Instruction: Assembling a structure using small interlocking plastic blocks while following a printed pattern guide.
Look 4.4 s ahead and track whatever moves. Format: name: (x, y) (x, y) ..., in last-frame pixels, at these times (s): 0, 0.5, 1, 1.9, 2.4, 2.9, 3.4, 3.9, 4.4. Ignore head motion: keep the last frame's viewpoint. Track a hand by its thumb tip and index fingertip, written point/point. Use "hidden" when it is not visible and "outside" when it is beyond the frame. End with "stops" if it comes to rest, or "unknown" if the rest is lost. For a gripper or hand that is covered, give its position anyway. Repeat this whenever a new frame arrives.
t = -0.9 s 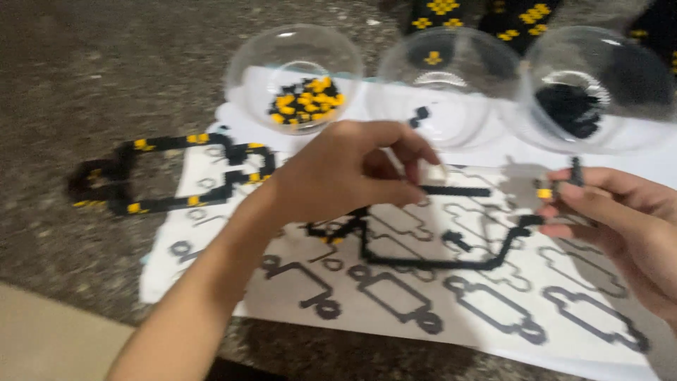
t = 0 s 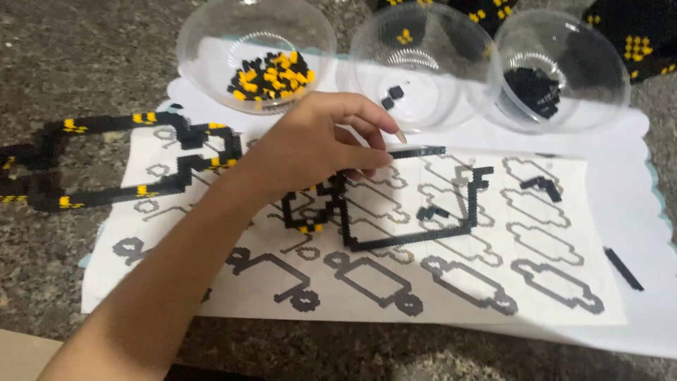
open black block frame with yellow-accented loop: (400, 200) (399, 203) (376, 195) (405, 196) (440, 172) (492, 139) (499, 132) (508, 134) (500, 134)
small black and yellow block piece: (544, 294) (555, 360) (542, 182) (507, 198) (537, 185) (592, 160) (601, 160) (611, 156) (606, 157)
left hand: (389, 165)/(396, 137) (388, 164)/(398, 135) (369, 154)/(380, 126) (381, 149)/(397, 120) (366, 134)/(375, 126) (389, 154)/(389, 92) (402, 125)/(369, 71) (406, 140)/(389, 81) (409, 140)/(403, 98)

